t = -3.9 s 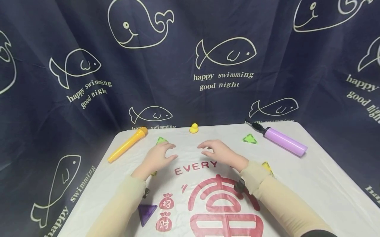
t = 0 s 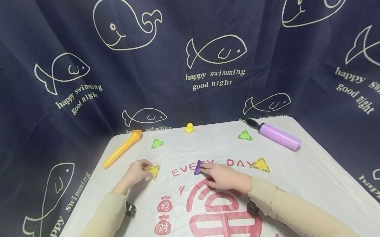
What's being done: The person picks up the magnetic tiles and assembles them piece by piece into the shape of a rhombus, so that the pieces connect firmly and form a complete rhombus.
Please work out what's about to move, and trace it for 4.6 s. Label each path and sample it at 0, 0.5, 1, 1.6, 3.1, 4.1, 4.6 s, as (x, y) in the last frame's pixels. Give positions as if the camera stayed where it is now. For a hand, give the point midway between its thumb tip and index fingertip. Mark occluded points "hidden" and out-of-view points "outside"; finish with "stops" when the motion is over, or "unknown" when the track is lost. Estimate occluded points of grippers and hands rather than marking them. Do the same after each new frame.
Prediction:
yellow triangular magnetic tile: (154, 171) (157, 170) (167, 165) (180, 159) (190, 159) stops
left hand: (155, 172) (157, 170) (168, 166) (181, 161) (192, 161) (193, 162) (179, 161)
right hand: (206, 177) (204, 168) (202, 166) stops

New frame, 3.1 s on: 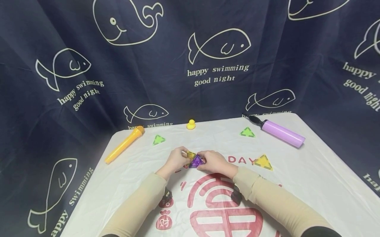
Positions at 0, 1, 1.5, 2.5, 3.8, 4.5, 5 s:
yellow triangular magnetic tile: (191, 156) (192, 157) (192, 156) (196, 153) stops
green triangular magnetic tile: (159, 140) (159, 140) (159, 140) (160, 139) (162, 138) (169, 149) (175, 154)
left hand: (193, 158) (194, 159) (180, 158) (162, 139) (165, 140) (173, 150) (177, 156)

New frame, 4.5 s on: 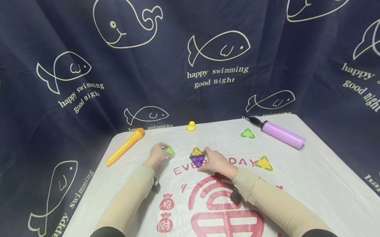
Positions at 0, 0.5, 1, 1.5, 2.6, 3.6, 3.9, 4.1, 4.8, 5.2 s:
green triangular magnetic tile: (169, 151) (175, 156) (177, 155) (178, 157) (186, 159) (193, 156) stops
left hand: (173, 152) (177, 157) (181, 156) (184, 160) (192, 160) (197, 157) stops

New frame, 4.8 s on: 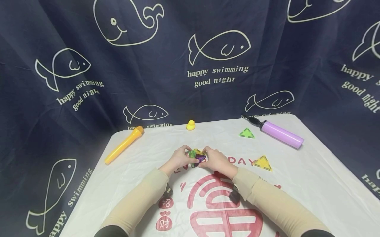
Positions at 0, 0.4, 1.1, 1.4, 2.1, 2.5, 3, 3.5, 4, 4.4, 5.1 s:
purple triangular magnetic tile: (200, 158) (200, 158) (198, 159) (191, 159) (170, 161) (164, 162) stops
yellow triangular magnetic tile: (198, 152) (198, 152) (197, 153) (188, 153) (167, 156) (160, 157) stops
green triangular magnetic tile: (193, 155) (193, 155) (192, 156) (184, 157) (163, 160) (157, 161) stops
yellow triangular magnetic tile: (263, 163) (263, 163) (263, 163) (263, 163) (260, 163) (259, 163) (257, 162) (233, 161) (218, 161) (213, 162) (216, 162)
left hand: (198, 156) (198, 156) (199, 157) (191, 159) (171, 162) (164, 163) (164, 162) (156, 165) (170, 177) (191, 175) (213, 169)
right hand: (204, 160) (205, 160) (218, 162) (223, 161) (252, 163) (261, 166) (260, 166) (236, 164) (222, 165) (217, 165) (257, 177)

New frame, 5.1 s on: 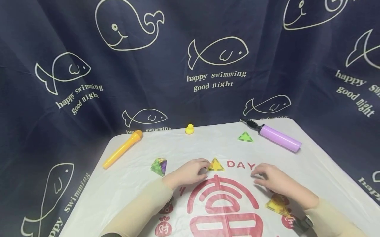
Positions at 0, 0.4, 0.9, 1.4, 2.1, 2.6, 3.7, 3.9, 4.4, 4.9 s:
yellow triangular magnetic tile: (278, 206) (278, 206) (276, 203) (271, 197) (249, 176) (229, 164) (215, 159) stops
left hand: (213, 172) (215, 173) (217, 174) (216, 175) (212, 177) (213, 180) (214, 180) (214, 180) (212, 176) (214, 181)
right hand: (256, 180) (270, 195) (276, 207) (274, 203) (250, 180) (232, 164) (217, 160) (217, 161) (221, 161) (248, 145)

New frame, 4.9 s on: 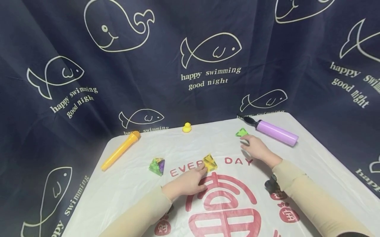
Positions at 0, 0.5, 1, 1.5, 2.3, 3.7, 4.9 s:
yellow triangular magnetic tile: (210, 166) (211, 169) (209, 160) (207, 155) stops
yellow triangular magnetic tile: (209, 159) (211, 162) (208, 153) (207, 148) stops
green triangular magnetic tile: (242, 133) (241, 133) (240, 138) (237, 147) (234, 157) (219, 155) (212, 153)
left hand: (211, 179) (215, 186) (217, 176) (217, 169) stops
right hand: (244, 142) (247, 137) (247, 143) (245, 154) (238, 159) (223, 156) (216, 153)

